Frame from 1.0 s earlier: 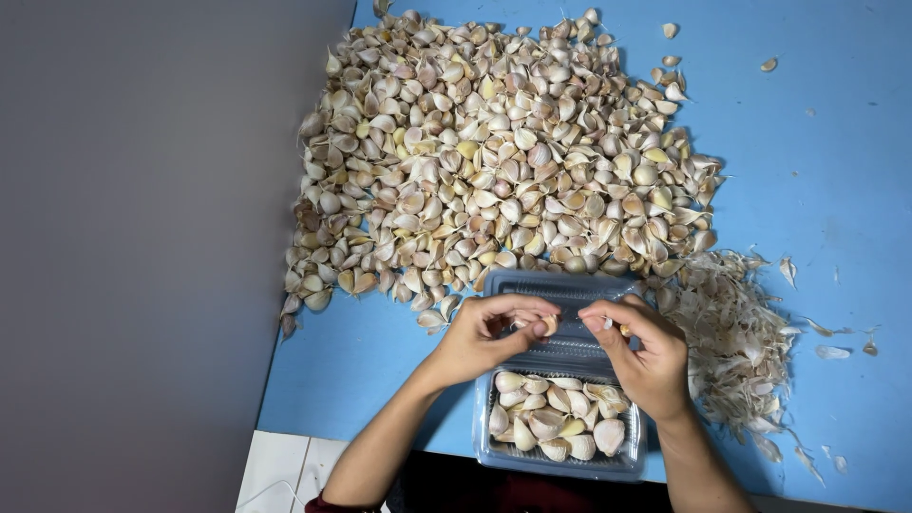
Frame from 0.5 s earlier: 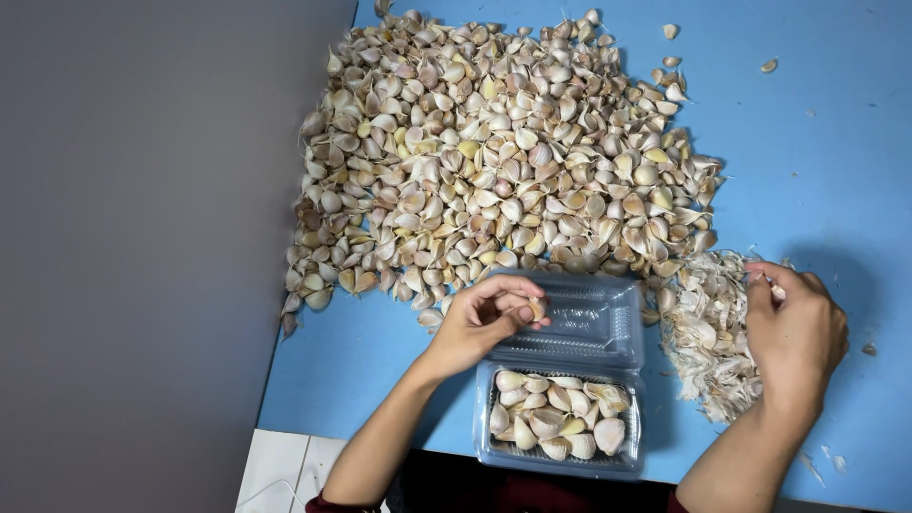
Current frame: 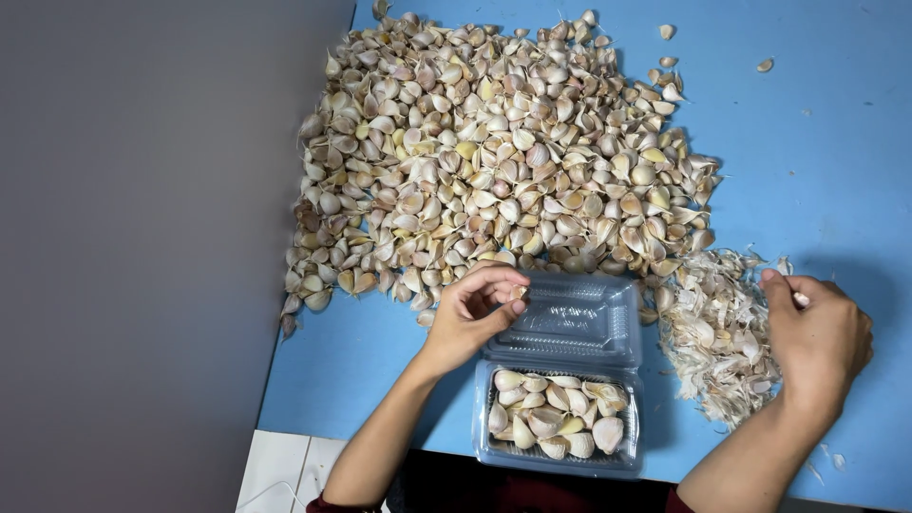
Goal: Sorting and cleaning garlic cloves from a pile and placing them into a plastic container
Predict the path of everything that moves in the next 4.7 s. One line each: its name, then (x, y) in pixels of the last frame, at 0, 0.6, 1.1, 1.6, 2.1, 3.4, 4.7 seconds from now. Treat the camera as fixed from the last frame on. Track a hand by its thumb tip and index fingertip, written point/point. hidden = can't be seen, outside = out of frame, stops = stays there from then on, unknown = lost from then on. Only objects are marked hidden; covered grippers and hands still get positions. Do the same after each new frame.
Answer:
pinkish garlic clove: (520, 292) (527, 306) (535, 325) (560, 366) (553, 358) (571, 387) hidden
pale garlic clove: (801, 299) (712, 300) (628, 301) hidden hidden hidden hidden
left hand: (521, 310)/(525, 285) (531, 322)/(535, 300) (540, 341)/(552, 321) (559, 380)/(566, 363) (555, 372)/(556, 351) (552, 401)/(565, 366) (546, 399)/(558, 375)
right hand: (772, 276)/(786, 287) (723, 288)/(717, 260) (627, 315)/(618, 286) (586, 381)/(573, 379) (564, 383)/(573, 387) (582, 398)/(577, 390) (573, 402)/(590, 405)

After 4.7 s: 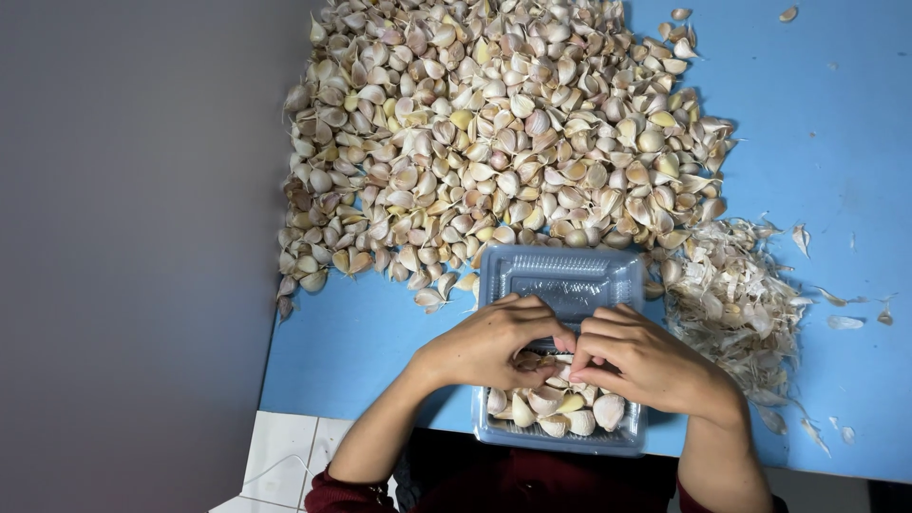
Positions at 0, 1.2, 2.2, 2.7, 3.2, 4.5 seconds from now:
pale garlic clove: hidden hidden hidden hidden (627, 235) (607, 276)
garlic clove with papery tip: hidden hidden hidden (502, 184) (539, 255) (554, 267)
left hand: (548, 371)/(560, 348) (472, 213)/(478, 204) (501, 210)/(502, 196) (503, 193)/(493, 181) (543, 270)/(530, 254) (546, 276)/(546, 268)
right hand: (576, 373)/(593, 375) (619, 203)/(615, 185) (607, 186)/(597, 177) (629, 173)/(617, 164) (593, 236)/(582, 223) (570, 273)/(570, 257)

